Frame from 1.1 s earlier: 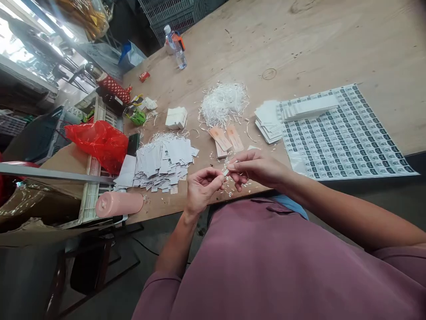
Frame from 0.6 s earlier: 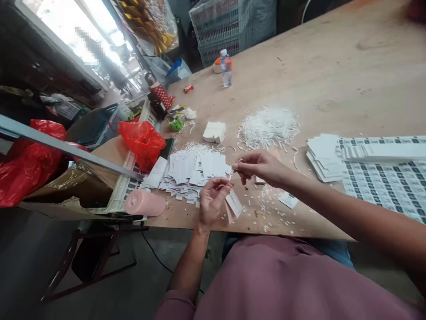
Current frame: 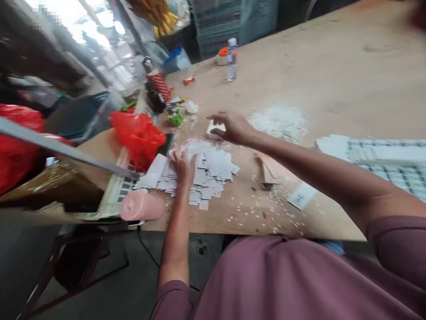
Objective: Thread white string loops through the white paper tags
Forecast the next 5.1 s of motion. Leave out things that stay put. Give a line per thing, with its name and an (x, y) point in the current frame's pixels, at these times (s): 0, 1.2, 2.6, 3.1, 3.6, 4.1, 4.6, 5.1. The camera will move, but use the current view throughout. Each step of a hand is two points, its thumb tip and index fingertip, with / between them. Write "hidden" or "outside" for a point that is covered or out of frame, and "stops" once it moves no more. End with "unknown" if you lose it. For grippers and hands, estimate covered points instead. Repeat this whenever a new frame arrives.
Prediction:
white paper tag with black print: (302, 196) (322, 182) (307, 177) (262, 173) (257, 178) (284, 131) (332, 151) (323, 173)
orange paper tag: hidden (259, 149) (289, 193) hidden hidden hidden hidden hidden
white string loop: hidden hidden hidden hidden (280, 109) (306, 105) hidden hidden
left hand: (194, 154)/(188, 149) (265, 151)/(261, 140) (300, 157)/(297, 164) (263, 160)/(256, 156) (255, 158)/(254, 157) (304, 118)/(287, 120) (356, 140)/(322, 148) (344, 168)/(318, 171)
right hand: (213, 130)/(207, 120) (318, 174)/(309, 169) (297, 158)/(296, 165) (274, 132)/(268, 136) (279, 105)/(279, 111) (308, 104)/(307, 110) (347, 128)/(341, 139) (366, 153)/(347, 163)

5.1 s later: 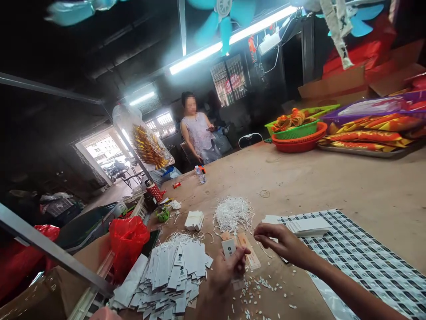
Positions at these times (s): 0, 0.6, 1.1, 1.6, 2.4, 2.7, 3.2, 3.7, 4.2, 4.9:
white paper tag with black print: (230, 253) (241, 258) (258, 259) (259, 255) (240, 268) (241, 275) (240, 274) (241, 272) (237, 268) (233, 267)
white string loop: hidden (256, 255) (276, 259) (281, 255) (264, 270) (262, 278) (260, 275) (262, 273) (255, 268) (253, 267)
left hand: (244, 248)/(249, 254) (259, 255)/(256, 265) (277, 253)/(273, 268) (278, 249)/(274, 265) (264, 268)/(261, 277) (261, 273)/(261, 286) (261, 270)/(259, 282) (263, 270)/(260, 281) (258, 265)/(255, 275) (248, 263)/(255, 276)
right hand: (254, 236)/(258, 244) (264, 269)/(254, 251) (283, 266)/(273, 243) (284, 254)/(277, 247) (269, 274)/(264, 263) (263, 274)/(262, 278) (263, 277)/(260, 273) (264, 275)/(261, 270) (258, 267)/(256, 271) (258, 272)/(258, 269)

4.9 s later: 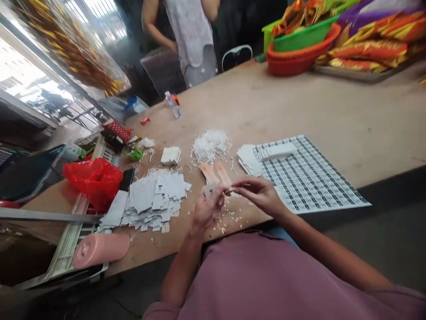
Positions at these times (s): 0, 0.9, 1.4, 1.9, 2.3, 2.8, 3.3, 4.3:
white paper tag with black print: (210, 192) (222, 198) (216, 193) (218, 193) (205, 195) (197, 195) (223, 201) (233, 206)
white string loop: (229, 189) (234, 189) (233, 189) (236, 192) (232, 192) (229, 192) (236, 196) (232, 192)
left hand: (225, 187)/(229, 194) (240, 191)/(236, 194) (230, 187)/(230, 190) (237, 191)/(233, 198) (221, 194)/(217, 200) (214, 193)/(208, 198) (239, 196)/(232, 201) (230, 188)/(235, 192)
right hand: (234, 193)/(233, 190) (236, 188)/(235, 189) (236, 193)/(232, 190) (238, 193)/(237, 193) (242, 190)/(242, 190) (246, 189)/(245, 189) (238, 199)/(234, 199) (237, 194)/(233, 199)

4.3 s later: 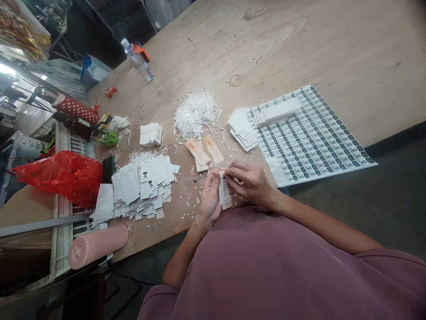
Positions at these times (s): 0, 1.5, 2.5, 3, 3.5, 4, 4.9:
white paper tag with black print: (224, 188) (212, 189) (221, 183) (232, 175) (227, 191) (227, 188) (229, 191)
white string loop: (222, 173) (223, 176) (218, 180) (220, 177) (226, 180) (229, 178) (230, 181)
left hand: (218, 170)/(224, 171) (217, 182)/(212, 182) (206, 190)/(200, 195) (200, 187)/(197, 180) (221, 182)/(218, 183) (230, 183)/(226, 185) (231, 184)/(227, 185)
right hand: (227, 175)/(223, 181) (235, 172)/(232, 168) (231, 174)/(231, 168) (234, 173)/(231, 165) (234, 182)/(231, 178) stops

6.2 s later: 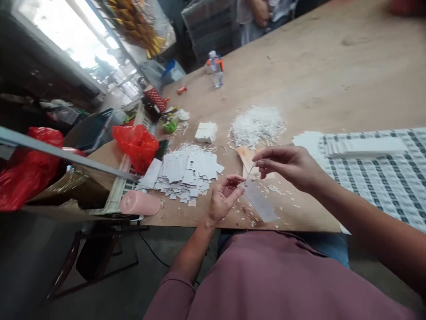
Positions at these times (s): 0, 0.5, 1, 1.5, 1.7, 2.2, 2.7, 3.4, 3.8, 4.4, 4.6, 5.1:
white paper tag with black print: (260, 202) (174, 166) (185, 160) hidden hidden hidden hidden hidden hidden hidden hidden hidden
white string loop: (250, 172) (175, 147) hidden hidden hidden hidden hidden hidden hidden hidden hidden hidden
orange paper tag: hidden (247, 165) (247, 165) (246, 160) (249, 164) (248, 183) (230, 183) stops
plain white paper tag: (309, 146) (309, 146) (309, 146) (309, 146) (309, 146) (308, 143) (357, 196) (343, 200) (343, 195) (347, 194) (325, 191) (299, 192)
small black sticker: hidden hidden hidden hidden hidden hidden hidden (393, 220) (393, 216) (405, 217) outside (345, 200)
left hand: (245, 187)/(243, 180) (169, 158)/(172, 153) (185, 156)/(185, 152) (231, 160)/(233, 158) (257, 159)/(251, 153) (258, 166)/(254, 166) (359, 203)/(358, 193) (392, 209)/(356, 215) (400, 215)/(368, 203) (408, 216)/(375, 206) (379, 206)/(357, 203) (339, 201)/(325, 200)
right hand: (255, 163)/(253, 161) (174, 141)/(171, 139) (245, 134)/(245, 133) (242, 150)/(241, 144) (243, 148)/(242, 150) (303, 137)/(306, 127) (375, 193)/(369, 194) (392, 226)/(379, 223) (385, 217)/(385, 213) (406, 215)/(392, 216) outside/(416, 217) (340, 200)/(339, 202)

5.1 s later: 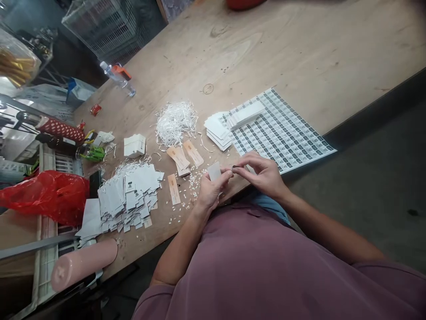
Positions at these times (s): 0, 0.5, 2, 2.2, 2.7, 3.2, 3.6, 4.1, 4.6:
plain white paper tag: (215, 173) (214, 174) (201, 169) (202, 168) (201, 170) (198, 170) (196, 169) (196, 174) (204, 182)
small black sticker: (235, 167) (223, 142) (205, 175) (206, 175) (204, 177) (202, 178) (200, 177) (197, 180) hidden
left hand: (234, 170)/(232, 171) (221, 187)/(207, 155) (205, 178)/(208, 173) (206, 179)/(209, 174) (205, 181)/(207, 175) (202, 181)/(205, 176) (203, 179)/(205, 173) (202, 181)/(203, 178) (208, 179)/(208, 186)
right hand: (233, 169)/(235, 169) (217, 171)/(223, 141) (204, 174)/(209, 178) (203, 175)/(207, 176) (204, 175)/(205, 176) (202, 175)/(204, 176) (200, 175)/(202, 176) (198, 169)/(200, 147) (199, 173)/(203, 172)

